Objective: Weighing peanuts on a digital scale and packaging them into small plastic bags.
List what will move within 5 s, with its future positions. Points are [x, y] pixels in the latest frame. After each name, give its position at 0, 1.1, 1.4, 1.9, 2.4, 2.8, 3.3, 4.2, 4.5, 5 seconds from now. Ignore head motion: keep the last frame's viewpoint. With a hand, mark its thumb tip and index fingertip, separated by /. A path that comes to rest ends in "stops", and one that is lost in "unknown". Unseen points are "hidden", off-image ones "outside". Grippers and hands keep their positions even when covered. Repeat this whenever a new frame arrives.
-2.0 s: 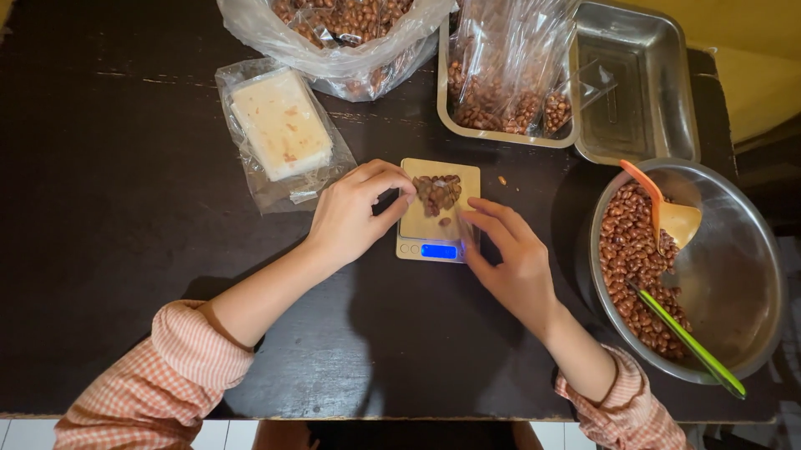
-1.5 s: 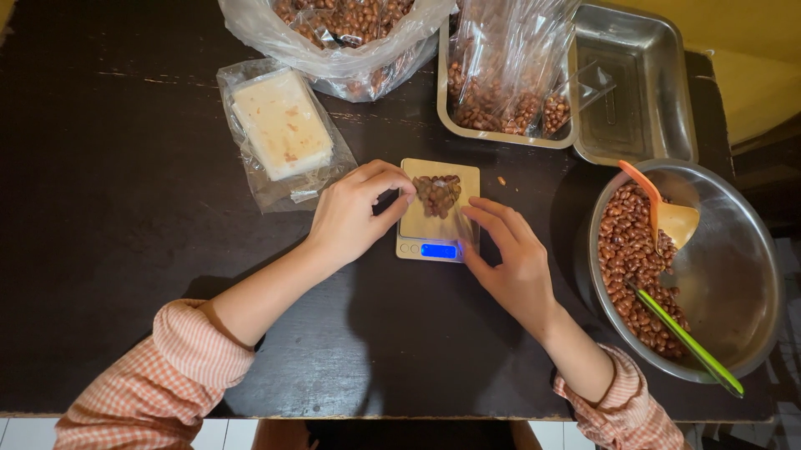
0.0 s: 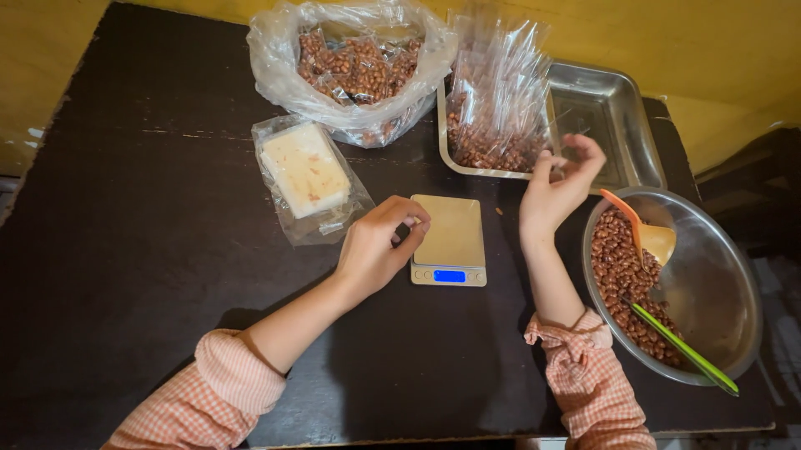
small clear plastic peanut bag: hidden hidden [378, 238] [426, 177] [422, 189] [428, 197] [423, 214] [407, 221] [412, 231] [459, 262]
green-handled metal spoon: [681, 346] [681, 346] [681, 346] [681, 346] [681, 346] [681, 346] [681, 346] [681, 346] [680, 338] [679, 325]
pack of empty plastic bags: [308, 176] [349, 204] [335, 197] [305, 176] stops
left hand: [420, 226]/[425, 226] [384, 238]/[370, 238] [358, 232]/[354, 221] [426, 215]/[421, 176] [410, 186]/[415, 189] [416, 200]/[409, 192] [423, 221]/[422, 209] [430, 234]/[423, 199] [438, 252]/[434, 218] [470, 275]/[482, 244]
right hand: [549, 153]/[578, 140] [384, 248]/[389, 244] [385, 250]/[393, 251] [437, 209]/[439, 209] [410, 245]/[419, 203] [431, 230]/[473, 183] [432, 227]/[464, 210] [449, 243]/[438, 239] [553, 294]/[548, 260] [680, 338]/[683, 321]

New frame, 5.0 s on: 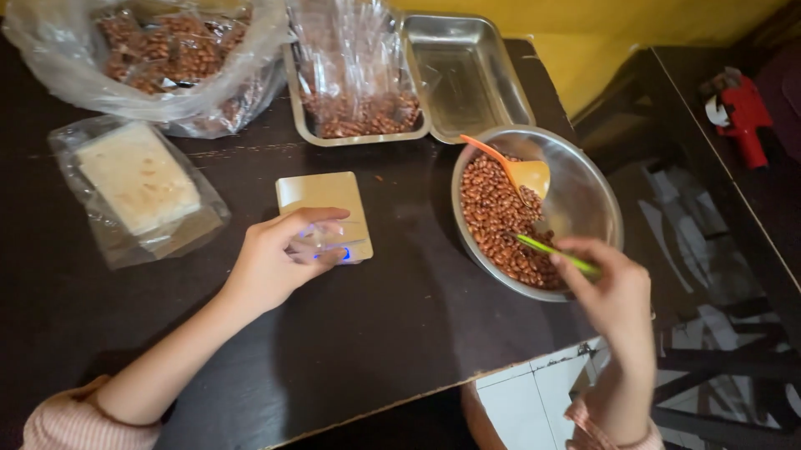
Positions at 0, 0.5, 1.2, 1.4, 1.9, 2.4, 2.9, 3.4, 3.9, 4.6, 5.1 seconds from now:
small clear plastic peanut bag: [325, 243] [418, 207] [498, 181] [499, 179] [518, 189] [486, 165] [491, 173] [487, 177] [503, 198] [481, 163] [486, 171]
green-handled metal spoon: [551, 252] [586, 250] [587, 261] [616, 259] [616, 239] [666, 254] [559, 261] [622, 254] [591, 243] [564, 263] [590, 256]
left hand: [342, 253]/[345, 219] [420, 220]/[428, 185] [478, 173]/[495, 148] [463, 177]/[495, 150] [476, 202]/[512, 160] [483, 167]/[492, 158] [472, 167]/[486, 153] [454, 174]/[479, 154] [476, 212]/[501, 190] [455, 169]/[467, 161] [455, 177]/[471, 165]
right hand: [555, 264]/[556, 247] [586, 274]/[588, 267] [608, 279]/[614, 271] [659, 281]/[662, 278] [650, 250]/[653, 241] [703, 277]/[718, 272] [573, 269]/[579, 262] [673, 266]/[669, 262] [621, 249]/[625, 234] [575, 265]/[582, 262] [628, 260]/[627, 257]

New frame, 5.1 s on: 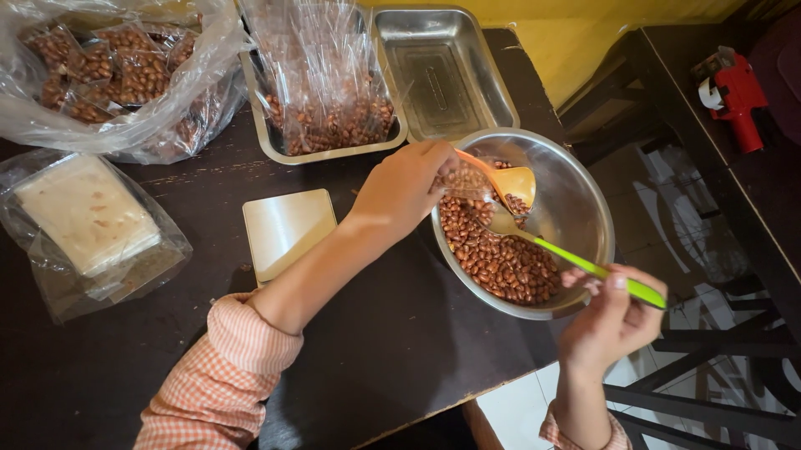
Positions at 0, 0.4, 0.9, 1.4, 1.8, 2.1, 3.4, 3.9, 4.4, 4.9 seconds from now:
small clear plastic peanut bag: [463, 181] [472, 188] [446, 176] [439, 167] [450, 194] [428, 237] [276, 229] stops
green-handled metal spoon: [578, 261] [630, 249] [654, 235] [548, 246] [533, 256] [551, 265] stops
left hand: [431, 188]/[447, 175] [433, 191]/[454, 166] [457, 195]/[464, 179] [454, 189]/[458, 164] [471, 218]/[479, 182] [442, 272]/[452, 201] [246, 244]/[246, 244] [219, 243]/[224, 224] [221, 236]/[230, 224] [255, 264]/[258, 234]
right hand: [616, 274]/[615, 270] [684, 262]/[681, 259] [708, 277]/[716, 259] [551, 256]/[562, 247] [525, 264]/[530, 247] [453, 259]/[459, 215] [322, 239]/[301, 226] [351, 230]/[326, 198] [352, 230]/[325, 201] [341, 255]/[319, 201]

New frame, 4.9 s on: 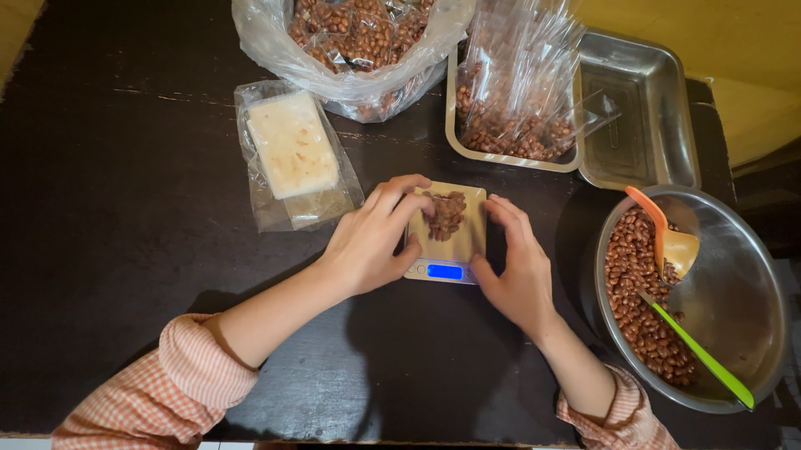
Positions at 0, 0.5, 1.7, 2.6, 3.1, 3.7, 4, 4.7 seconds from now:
small clear plastic peanut bag: [446, 219] [447, 239] [619, 76] [610, 65] [599, 78] stops
pack of empty plastic bags: [294, 150] [294, 150] [294, 150] [294, 150] [297, 147] [259, 141] [251, 141] [269, 160]
left hand: [408, 240]/[427, 215] [449, 257]/[450, 253] [445, 246]/[448, 236] [444, 228]/[448, 222] [353, 225]/[345, 200] [281, 163]/[284, 159] [278, 162]/[282, 163] [360, 274]/[370, 190]
right hand: [481, 259]/[486, 202] [457, 264]/[456, 249] [650, 61]/[644, 64] [613, 67]/[636, 23] [432, 255]/[412, 222] [308, 220]/[311, 185] [310, 191]/[316, 187] [409, 160]/[402, 150]

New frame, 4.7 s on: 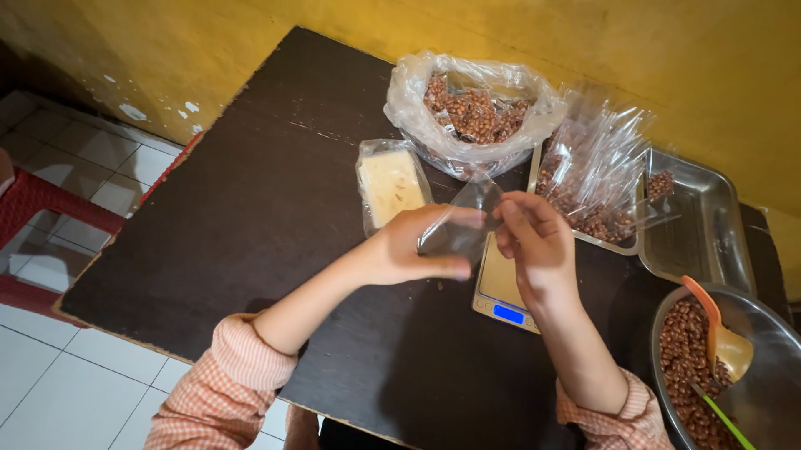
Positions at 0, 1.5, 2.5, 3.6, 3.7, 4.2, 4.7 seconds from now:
small clear plastic peanut bag: [463, 219] [471, 226] [478, 243] [460, 248] [455, 252] [474, 279] [633, 301]
green-handled metal spoon: [723, 418] [723, 418] [723, 418] [723, 418] [723, 418] [749, 424] [776, 431]
left hand: [469, 273]/[481, 218] [467, 227]/[472, 222] [475, 251]/[473, 244] [470, 266]/[476, 237] [468, 271]/[478, 241] [490, 299]/[500, 273] [648, 328]/[663, 304]
right hand: [507, 205]/[503, 197] [493, 234]/[497, 228] [482, 256]/[489, 244] [514, 268]/[501, 265] [535, 279]/[524, 267] [694, 416]/[698, 378] [784, 425]/outside

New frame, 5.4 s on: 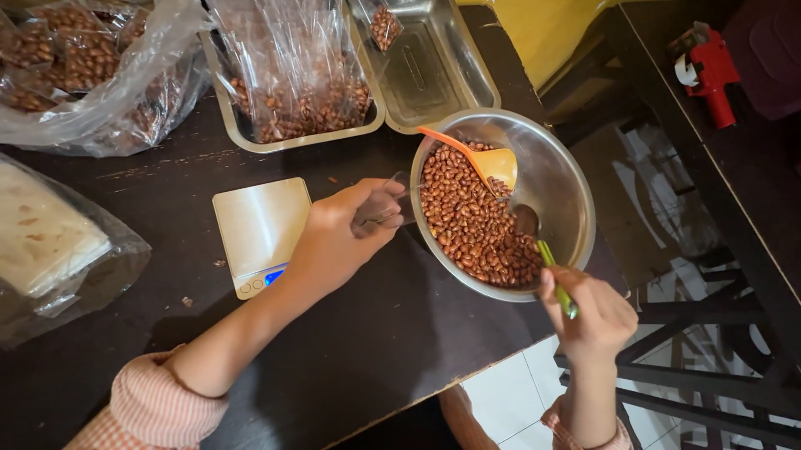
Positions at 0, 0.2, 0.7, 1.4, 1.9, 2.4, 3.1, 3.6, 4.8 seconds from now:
small clear plastic peanut bag: [380, 210] [381, 211] [410, 225] [491, 202] [427, 167] [415, 154] [452, 174] [472, 197] [441, 181]
green-handled metal spoon: [548, 260] [526, 264] [569, 260] [611, 232] [643, 248] [528, 262] [600, 237] [569, 224] [527, 245]
left hand: [400, 225]/[404, 197] [395, 227]/[401, 197] [392, 212]/[397, 198] [442, 208]/[475, 164] [443, 185]/[452, 166] [408, 164]/[416, 141] [424, 187]/[437, 168] [446, 221]/[468, 170] [460, 199]/[468, 172]
right hand: [549, 271]/[552, 280] [526, 272]/[528, 286] [606, 258]/[592, 269] [655, 225]/[646, 226] [663, 266]/[669, 258] [526, 268]/[526, 284] [664, 248]/[651, 252] [603, 221]/[598, 215] [542, 264]/[538, 247]

